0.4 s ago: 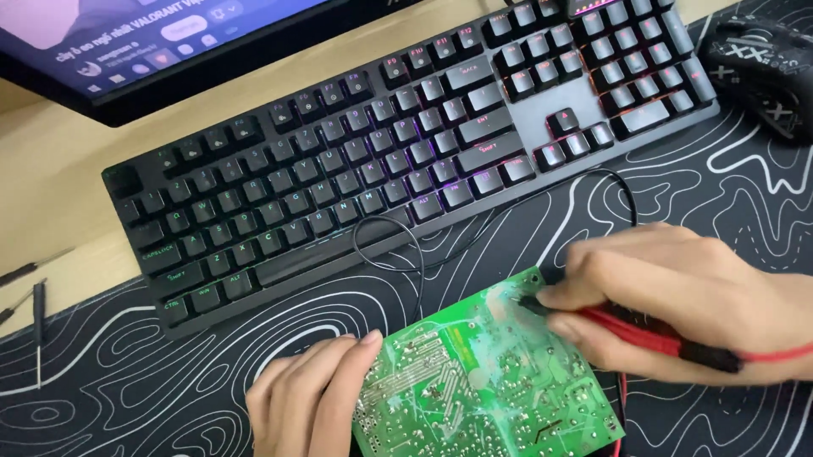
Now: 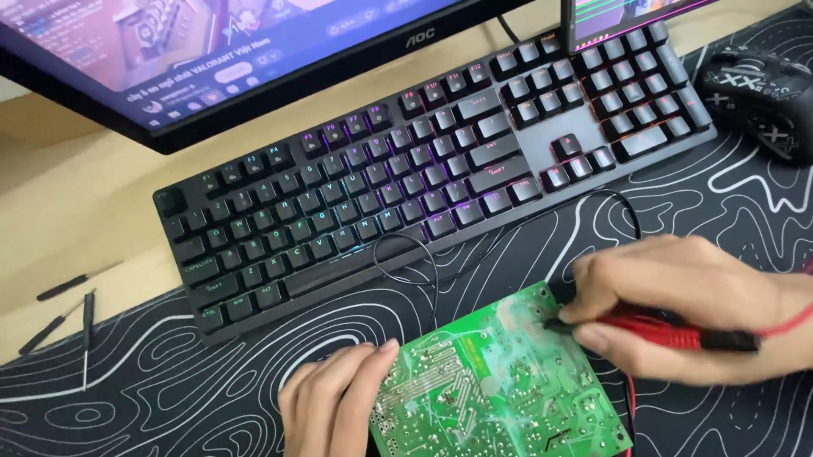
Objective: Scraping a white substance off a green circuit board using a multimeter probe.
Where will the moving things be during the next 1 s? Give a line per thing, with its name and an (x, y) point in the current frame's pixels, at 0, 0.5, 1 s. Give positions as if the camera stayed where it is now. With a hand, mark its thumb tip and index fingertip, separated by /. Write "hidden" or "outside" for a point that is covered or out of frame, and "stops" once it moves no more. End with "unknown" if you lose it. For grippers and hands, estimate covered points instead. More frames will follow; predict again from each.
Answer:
red multimeter probe: (654, 334) (679, 350) (686, 394)
left hand: (411, 431)/(396, 344) (411, 453)/(396, 344) outside/(396, 343)
right hand: (583, 344)/(581, 344) (601, 362)/(607, 367) (608, 396)/(604, 398)

